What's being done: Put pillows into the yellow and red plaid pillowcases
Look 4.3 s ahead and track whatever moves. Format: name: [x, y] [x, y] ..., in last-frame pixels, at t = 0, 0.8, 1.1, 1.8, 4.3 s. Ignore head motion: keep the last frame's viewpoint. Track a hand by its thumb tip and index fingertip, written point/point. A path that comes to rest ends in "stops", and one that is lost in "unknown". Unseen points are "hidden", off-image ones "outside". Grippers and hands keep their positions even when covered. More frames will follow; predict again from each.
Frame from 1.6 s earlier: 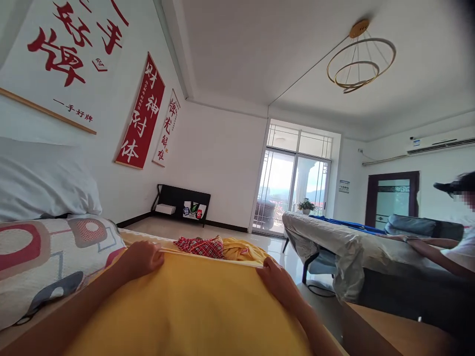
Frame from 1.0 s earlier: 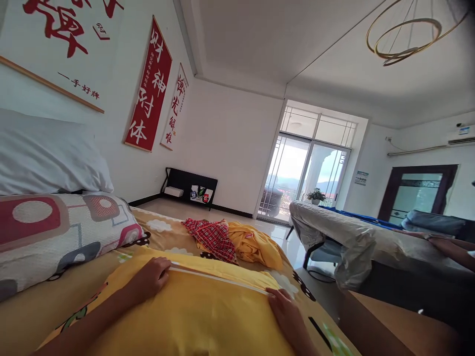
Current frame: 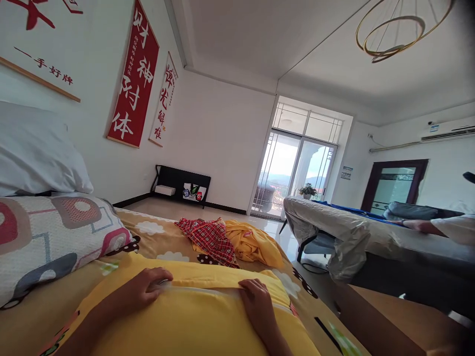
pillow in yellow bunny pillowcase: [197, 313] [190, 328] [182, 323] [184, 323] outside
left hand: [156, 292]/[171, 279] [154, 286]/[159, 278] [146, 289]/[157, 279] [152, 275]/[151, 282] [154, 270]/[145, 271]
right hand: [242, 287]/[237, 286] [228, 283]/[224, 277] [191, 282]/[190, 279] [172, 277]/[174, 281] [277, 284]/[270, 273]

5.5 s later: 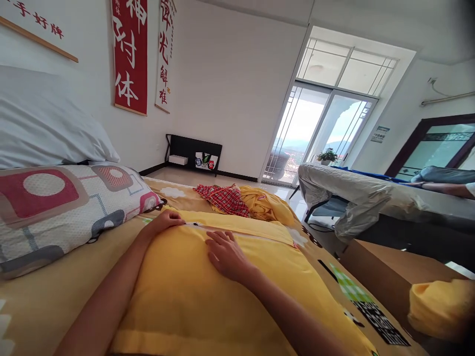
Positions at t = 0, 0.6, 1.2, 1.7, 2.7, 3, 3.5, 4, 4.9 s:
pillow in yellow bunny pillowcase: [226, 282] [215, 271] [217, 269] [218, 269] [218, 269] [219, 269] [218, 260] [216, 261] [215, 255]
left hand: [186, 223]/[179, 228] [176, 214]/[178, 224] [179, 227]/[178, 226] [178, 226]/[179, 227] [179, 226]/[177, 228] [179, 227]/[177, 229] [178, 226]/[177, 231] [178, 224]/[177, 228] [177, 222]/[175, 228]
right hand: [209, 253]/[204, 246] [178, 226]/[183, 231] [182, 224]/[182, 227] [183, 224]/[182, 228] [183, 226]/[184, 229] [183, 226]/[185, 229] [183, 226]/[184, 228] [184, 230]/[185, 228] [297, 240]/[298, 247]

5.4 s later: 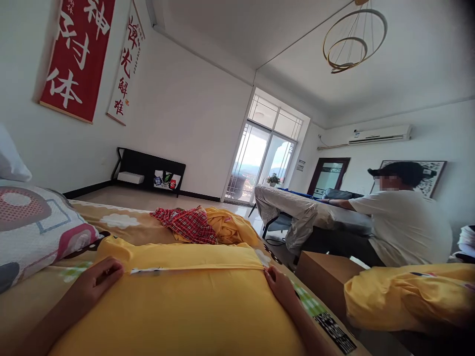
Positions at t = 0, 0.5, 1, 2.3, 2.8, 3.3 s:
pillow in yellow bunny pillowcase: [186, 305] [184, 302] [184, 321] [183, 306] [181, 296] [203, 327]
right hand: [266, 271]/[266, 277] [264, 271]/[264, 274] [263, 272]/[267, 273] [265, 277]/[260, 274] [273, 292]/[265, 285] [289, 297]/[280, 312]

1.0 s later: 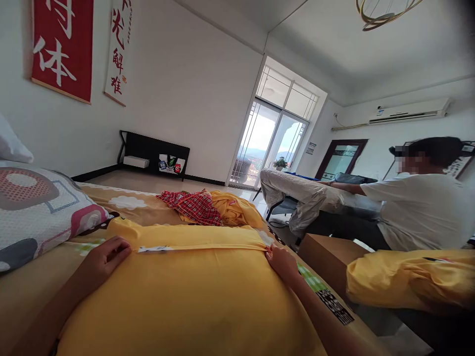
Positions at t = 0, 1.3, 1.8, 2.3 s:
pillow in yellow bunny pillowcase: [191, 292] [190, 280] [189, 270] [209, 298]
right hand: [268, 251]/[271, 252] [268, 256]/[264, 253] [276, 269]/[269, 262] [292, 274]/[281, 286]

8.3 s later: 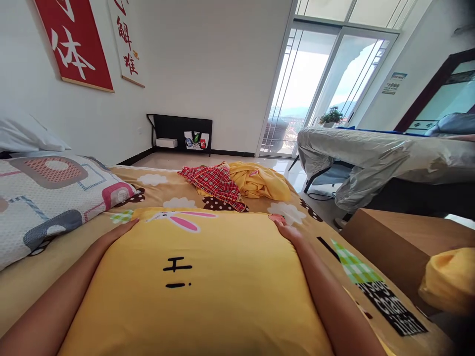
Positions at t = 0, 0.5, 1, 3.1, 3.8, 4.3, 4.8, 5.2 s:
pillow in yellow bunny pillowcase: [202, 282] [207, 277] [210, 247] [204, 296] stops
right hand: [275, 217]/[280, 219] [313, 249]/[308, 258] [307, 228]/[305, 240] [359, 310]/[351, 277] [284, 252]/[286, 236] [359, 275]/[349, 253] [249, 243]/[245, 227] [277, 289]/[272, 258]

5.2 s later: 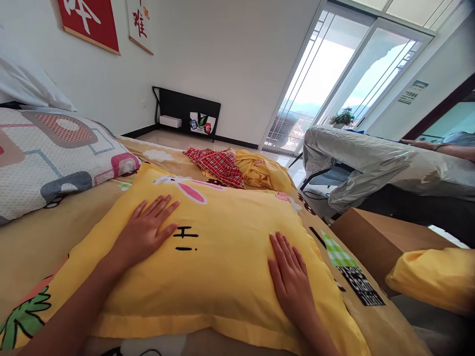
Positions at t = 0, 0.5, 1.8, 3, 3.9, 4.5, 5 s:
left hand: [174, 225]/[179, 203] [147, 302]/[145, 270] [180, 211]/[181, 198] unknown
right hand: [272, 261]/[272, 236] [328, 318]/[324, 281] [229, 198]/[232, 194] [278, 290]/[258, 269] [308, 240]/[294, 234] [329, 283]/[341, 255] [298, 279]/[304, 255]

